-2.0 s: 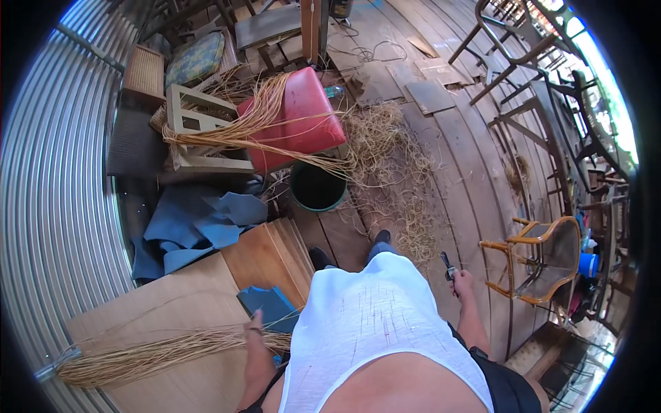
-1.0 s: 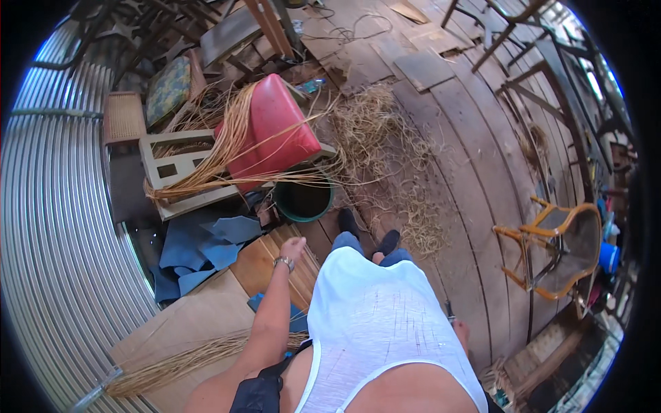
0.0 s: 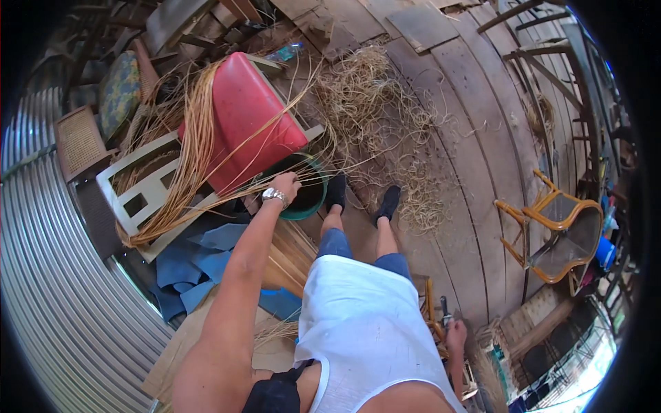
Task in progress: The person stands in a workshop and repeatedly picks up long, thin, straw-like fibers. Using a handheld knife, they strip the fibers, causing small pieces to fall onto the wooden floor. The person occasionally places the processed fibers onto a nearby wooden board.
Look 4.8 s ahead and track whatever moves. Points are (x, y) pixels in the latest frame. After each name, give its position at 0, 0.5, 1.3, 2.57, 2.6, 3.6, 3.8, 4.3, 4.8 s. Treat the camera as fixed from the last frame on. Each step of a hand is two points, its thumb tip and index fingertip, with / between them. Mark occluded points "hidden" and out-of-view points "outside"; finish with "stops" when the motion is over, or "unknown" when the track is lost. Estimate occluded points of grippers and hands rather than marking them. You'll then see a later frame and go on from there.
black metal spokeshave knife: (447, 320) (432, 327) (424, 259) (495, 258) (494, 258) (440, 243) (430, 239) (420, 237) (507, 239)
single long rattan strip: hidden (278, 194) (293, 246) (400, 227) (399, 225) (415, 253) (412, 248) (407, 248) (388, 267)
left hand: (299, 185)/(295, 178) (310, 209)/(310, 202) (397, 271)/(394, 267) (342, 204)/(333, 202) (335, 197)/(327, 196) (426, 255)/(423, 250) (412, 252)/(411, 245) (416, 256)/(404, 254) (252, 288)/(246, 287)
right hand: (452, 320)/(451, 328) (437, 327)/(436, 336) (432, 258)/(434, 262) (500, 261)/(494, 266) (500, 260)/(494, 265) (446, 248)/(442, 251) (434, 244)/(430, 250) (424, 240)/(421, 249) (510, 237)/(503, 243)

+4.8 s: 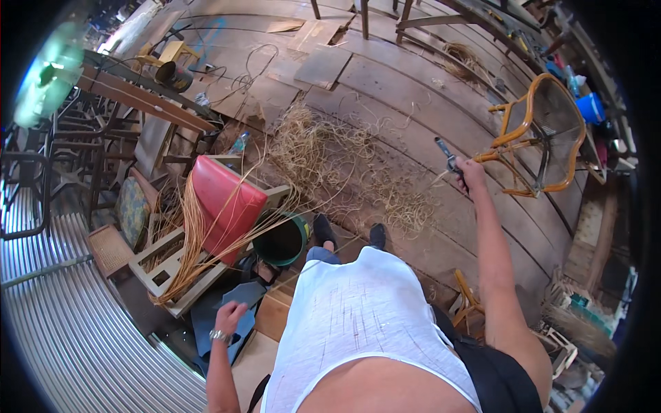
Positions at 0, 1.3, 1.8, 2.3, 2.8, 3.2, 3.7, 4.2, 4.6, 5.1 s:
black metal spokeshave knife: (453, 163) (386, 203) (468, 178) (364, 206) (462, 215) (433, 196) (394, 205) (374, 204) (378, 206) (474, 209)
single long rattan strip: (336, 246) (372, 226) (340, 245) (360, 215) (277, 260) (307, 193) (363, 207) (368, 217) (373, 218) (278, 206)
left hand: (246, 307)/(244, 310) (370, 226)/(365, 228) (291, 266)/(286, 275) (361, 215)/(357, 223) (230, 260)/(233, 270) (267, 189)/(272, 185) (357, 197)/(363, 203) (373, 219)/(368, 225) (380, 220)/(371, 223) (259, 206)/(261, 206)
right hand: (454, 158)/(453, 169) (391, 201)/(394, 213) (469, 176)/(468, 188) (370, 204)/(376, 214) (462, 209)/(459, 219) (441, 192)/(442, 196) (402, 203)/(402, 208) (382, 204)/(384, 212) (394, 200)/(392, 212) (481, 206)/(479, 215)

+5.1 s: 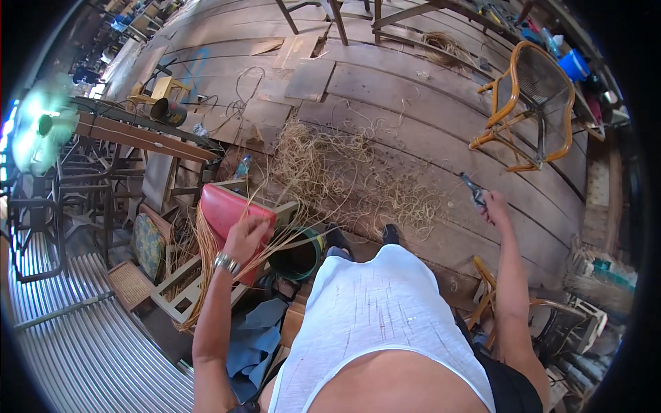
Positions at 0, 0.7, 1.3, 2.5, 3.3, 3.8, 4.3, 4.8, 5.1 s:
black metal spokeshave knife: (478, 195) (455, 207) (444, 200) (376, 204) (432, 181) (413, 187) (442, 180) (430, 188) (518, 172)
single long rattan strip: (284, 219) (374, 196) (367, 204) (370, 219) (352, 256) (385, 223) (350, 242) (383, 229) (316, 247)
left hand: (267, 221)/(269, 221) (375, 196)/(377, 199) (368, 201)/(358, 197) (374, 217)/(370, 218) (295, 288)/(281, 280) (384, 230)/(377, 235) (303, 267)/(289, 255) (380, 233)/(372, 239) (257, 299)/(250, 303)
right hand: (484, 191)/(484, 200) (464, 206)/(462, 211) (452, 197)/(452, 204) (381, 202)/(385, 210) (436, 175)/(437, 187) (422, 182)/(423, 194) (448, 177)/(448, 190) (437, 185)/(436, 193) (517, 169)/(513, 176)

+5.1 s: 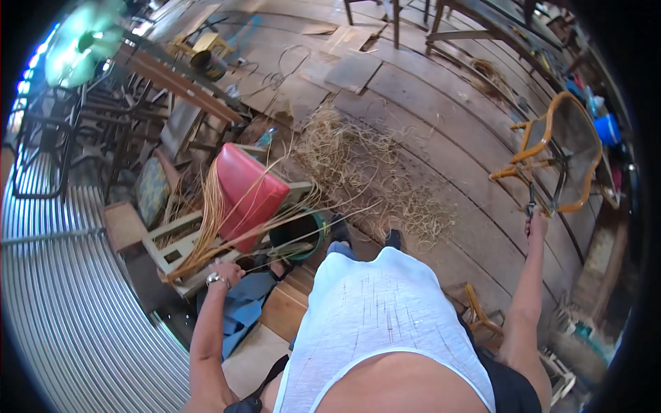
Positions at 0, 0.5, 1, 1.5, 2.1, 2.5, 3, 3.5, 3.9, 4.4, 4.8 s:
black metal spokeshave knife: (532, 208) (399, 217) (506, 194) (427, 187) (443, 199) (421, 201) (402, 205) (392, 207) (467, 188) (409, 206) (505, 209)
single long rattan strip: (325, 228) (362, 238) (291, 252) (344, 231) (318, 208) (410, 212) (397, 216) (388, 215) (370, 234) (401, 215) (371, 247)
left hand: (251, 268)/(243, 270) (362, 244)/(361, 241) (262, 261)/(259, 263) (314, 243)/(312, 246) (291, 217)/(292, 220) (414, 210)/(413, 211) (398, 216)/(396, 217) (396, 217)/(387, 222) (266, 268)/(260, 268) (403, 216)/(395, 226) (243, 269)/(237, 268)
right hand: (532, 205)/(527, 210) (408, 213)/(412, 217) (511, 198)/(511, 199) (432, 184)/(435, 190) (452, 197)/(453, 205) (432, 201)/(432, 208) (409, 205)/(406, 214) (404, 203)/(403, 215) (472, 186)/(469, 196) (421, 202)/(419, 213) (508, 205)/(504, 215)

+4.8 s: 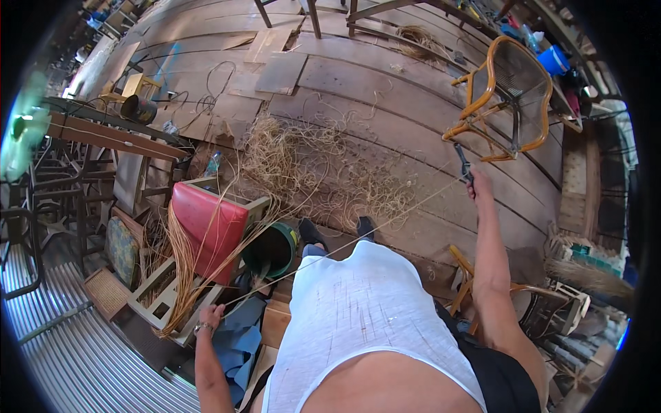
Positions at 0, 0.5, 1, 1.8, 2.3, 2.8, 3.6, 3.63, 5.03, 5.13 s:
black metal spokeshave knife: (466, 170) (377, 189) (521, 165) (376, 165) (433, 148) (412, 145) (391, 175) (388, 178) hidden hidden
single long rattan strip: (341, 247) (371, 203) (257, 257) (314, 246) (276, 285) (291, 325) outside outside hidden hidden
left hand: (228, 303)/(222, 303) (366, 206)/(364, 210) (197, 295)/(197, 303) (272, 282)/(274, 284) (251, 336)/(251, 329) (260, 366)/(256, 362) outside outside outside outside
right hand: (468, 165)/(466, 176) (383, 184)/(385, 194) (525, 166)/(519, 174) (384, 162)/(387, 159) (434, 143)/(439, 151) (411, 142)/(417, 150) (387, 170)/(387, 166) (385, 177)/(384, 172) (323, 256)/(334, 253) (325, 255)/(335, 252)

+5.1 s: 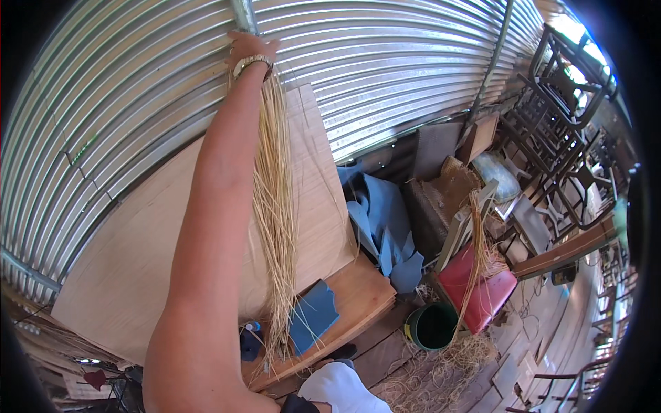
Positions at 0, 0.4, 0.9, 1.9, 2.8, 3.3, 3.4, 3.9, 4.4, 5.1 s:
left hand: (277, 38)/(233, 39) (244, 40)/(239, 42) (277, 89)/(263, 80) outside outside outside outside outside outside outside
right hand: (438, 394)/(430, 399) outside outside outside outside outside outside outside outside outside

